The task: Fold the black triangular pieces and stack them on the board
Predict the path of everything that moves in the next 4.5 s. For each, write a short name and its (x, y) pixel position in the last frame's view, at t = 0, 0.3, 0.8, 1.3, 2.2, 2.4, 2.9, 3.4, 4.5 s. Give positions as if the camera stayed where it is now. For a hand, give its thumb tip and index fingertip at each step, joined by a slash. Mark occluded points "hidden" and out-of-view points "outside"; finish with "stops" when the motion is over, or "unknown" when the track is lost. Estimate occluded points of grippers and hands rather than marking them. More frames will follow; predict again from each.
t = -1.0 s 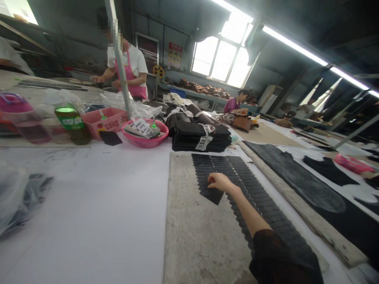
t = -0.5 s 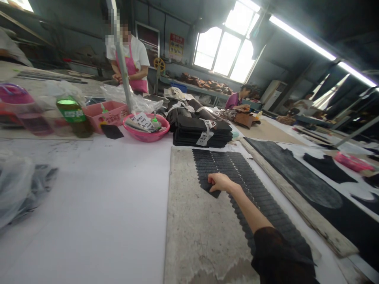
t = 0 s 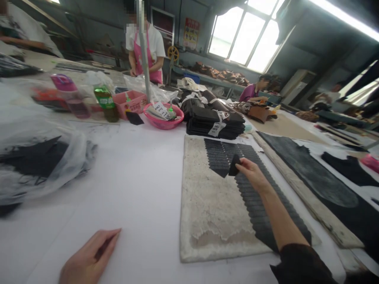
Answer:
black triangular piece: (234, 166) (164, 270) (133, 283) outside outside outside outside outside (123, 282)
right hand: (232, 167)/(230, 168) (168, 255)/(163, 245) (142, 270)/(137, 264) (140, 271)/(134, 266) (142, 272)/(131, 267) (141, 271)/(131, 267) (141, 272)/(131, 267) (141, 271)/(131, 267) (131, 264)/(125, 258)

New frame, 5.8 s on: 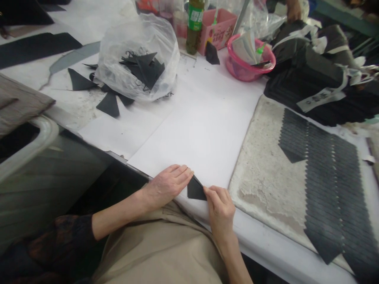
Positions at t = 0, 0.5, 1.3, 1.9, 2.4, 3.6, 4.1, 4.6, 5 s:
left hand: (186, 181)/(195, 176) (186, 184)/(196, 178) (195, 191)/(204, 186) (202, 198)/(209, 192) (204, 201)/(211, 193) (207, 204)/(215, 199) stops
right hand: (208, 193)/(203, 190) (212, 198)/(204, 189) (217, 203)/(211, 196) (219, 205)/(212, 198) (220, 206)/(219, 200) (221, 206)/(218, 203) (221, 208)/(217, 203) stops

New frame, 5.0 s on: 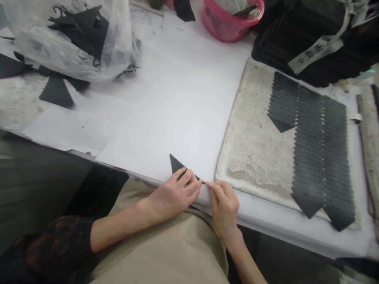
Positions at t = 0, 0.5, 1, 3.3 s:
black triangular piece: (182, 170) (183, 169) (189, 180) (200, 189)
left hand: (193, 190)/(202, 182) (191, 189)/(200, 183) (195, 182)/(194, 180) (178, 173)/(171, 193)
right hand: (211, 189)/(206, 184) (205, 185)/(206, 185) (206, 188)/(207, 188) (230, 180)/(220, 186)

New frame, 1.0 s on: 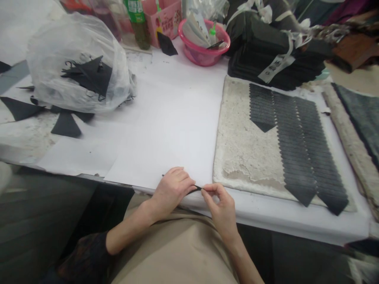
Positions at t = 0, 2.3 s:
black triangular piece: (189, 185) (200, 191)
left hand: (195, 186)/(194, 185) (179, 180)/(175, 199)
right hand: (205, 190)/(206, 191) (224, 179)/(217, 187)

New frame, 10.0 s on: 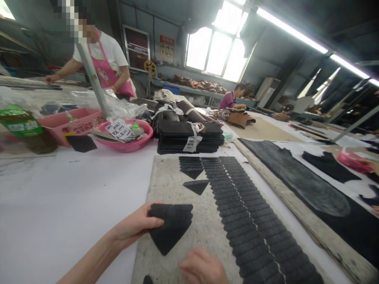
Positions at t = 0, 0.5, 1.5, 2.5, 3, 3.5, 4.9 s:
fanned bunch of black triangular pieces: (171, 224) (157, 237) (151, 232) stops
left hand: (165, 222)/(169, 212) (141, 236)/(149, 218) outside outside outside outside outside
right hand: (189, 262)/(184, 261) (202, 188)/(197, 179) outside outside outside outside outside

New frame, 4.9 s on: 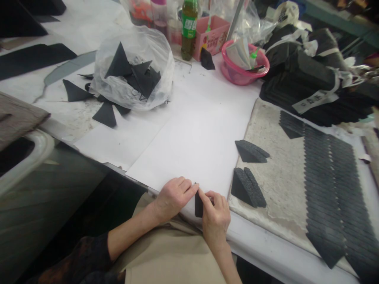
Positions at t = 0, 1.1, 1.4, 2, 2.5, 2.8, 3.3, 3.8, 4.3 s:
left hand: (193, 190)/(197, 187) (192, 192)/(197, 185) (187, 187)/(194, 180) (188, 189)/(196, 181) (187, 190)/(196, 183) (189, 191)/(199, 185) (191, 195)/(202, 188) (195, 202)/(205, 193) (198, 206)/(208, 198)
right hand: (205, 198)/(199, 189) (205, 198)/(199, 189) (201, 192)/(196, 184) (204, 194)/(200, 190) (205, 199)/(200, 192) (205, 199)/(201, 192) (214, 210)/(208, 202) (215, 213)/(209, 205) (218, 216)/(214, 212)

